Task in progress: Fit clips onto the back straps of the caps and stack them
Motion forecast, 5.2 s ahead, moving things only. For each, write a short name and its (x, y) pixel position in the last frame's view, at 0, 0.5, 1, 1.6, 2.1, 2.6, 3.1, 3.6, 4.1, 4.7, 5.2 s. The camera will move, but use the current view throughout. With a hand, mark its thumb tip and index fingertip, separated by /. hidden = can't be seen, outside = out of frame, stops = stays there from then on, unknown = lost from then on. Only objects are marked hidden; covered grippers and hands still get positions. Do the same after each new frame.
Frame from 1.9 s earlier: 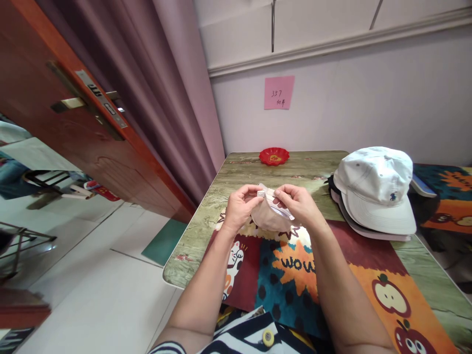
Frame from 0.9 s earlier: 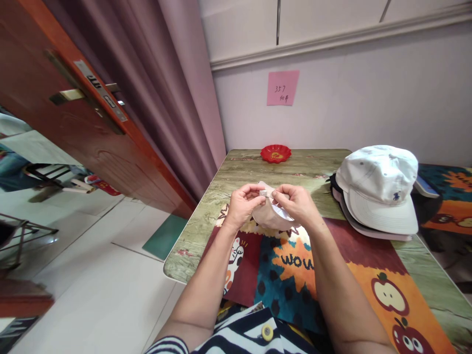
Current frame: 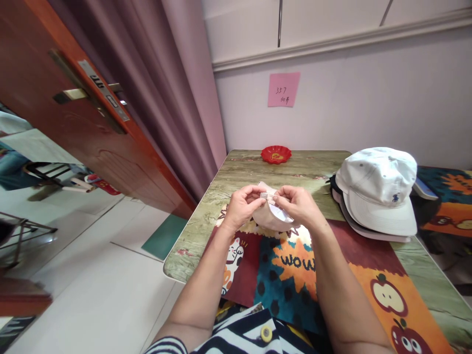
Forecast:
left hand: (268, 202)/(266, 193) (267, 201)/(266, 194) (268, 201)/(268, 194) (263, 195)/(259, 193) (256, 192)/(253, 189) (261, 190)/(261, 187) (270, 205)/(272, 194) (272, 206)/(271, 200) (273, 200)/(270, 203) (269, 196)/(264, 199) (270, 197)/(264, 199)
right hand: (273, 198)/(276, 205) (272, 199)/(276, 205) (269, 198)/(272, 204) (263, 201)/(262, 197) (268, 204)/(266, 194) (279, 211)/(280, 208) (276, 203)/(279, 207) (275, 201)/(279, 208) (274, 199)/(276, 205) (280, 194)/(284, 202) (282, 200)/(284, 207)

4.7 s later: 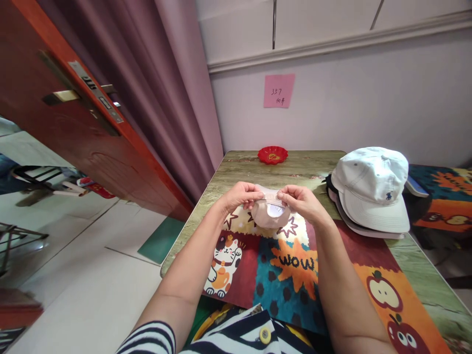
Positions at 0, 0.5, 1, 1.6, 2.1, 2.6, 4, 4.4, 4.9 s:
beige baseball cap: (270, 209) (271, 209) (271, 207) (268, 204) (269, 201) (264, 205) (375, 121) (368, 179) (370, 174)
left hand: (266, 197)/(261, 200) (268, 198)/(262, 200) (263, 199)/(259, 201) (251, 175)/(262, 185) (238, 165)/(255, 169) (234, 179)/(253, 180) (268, 211)/(268, 217) (267, 219)/(267, 221) (268, 219)/(268, 222)
right hand: (277, 195)/(281, 202) (279, 201)/(281, 208) (279, 200)/(283, 209) (279, 156)/(282, 168) (298, 185)/(278, 181) unknown

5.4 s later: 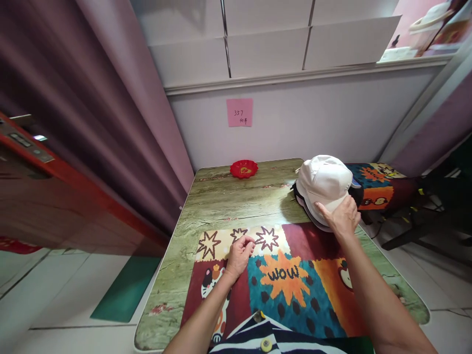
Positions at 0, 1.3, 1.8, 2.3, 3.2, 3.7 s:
beige baseball cap: (326, 183) (333, 190) stops
left hand: (253, 244)/(254, 244) (243, 194)/(240, 161) (242, 193)/(238, 160) (240, 194)/(235, 159) (245, 195)/(243, 166) (253, 247)/(253, 251)
right hand: (320, 203)/(348, 194) (274, 186)/(273, 154) (274, 185)/(274, 152) (274, 185)/(273, 152) (271, 186)/(270, 159) (270, 230)/(272, 236)

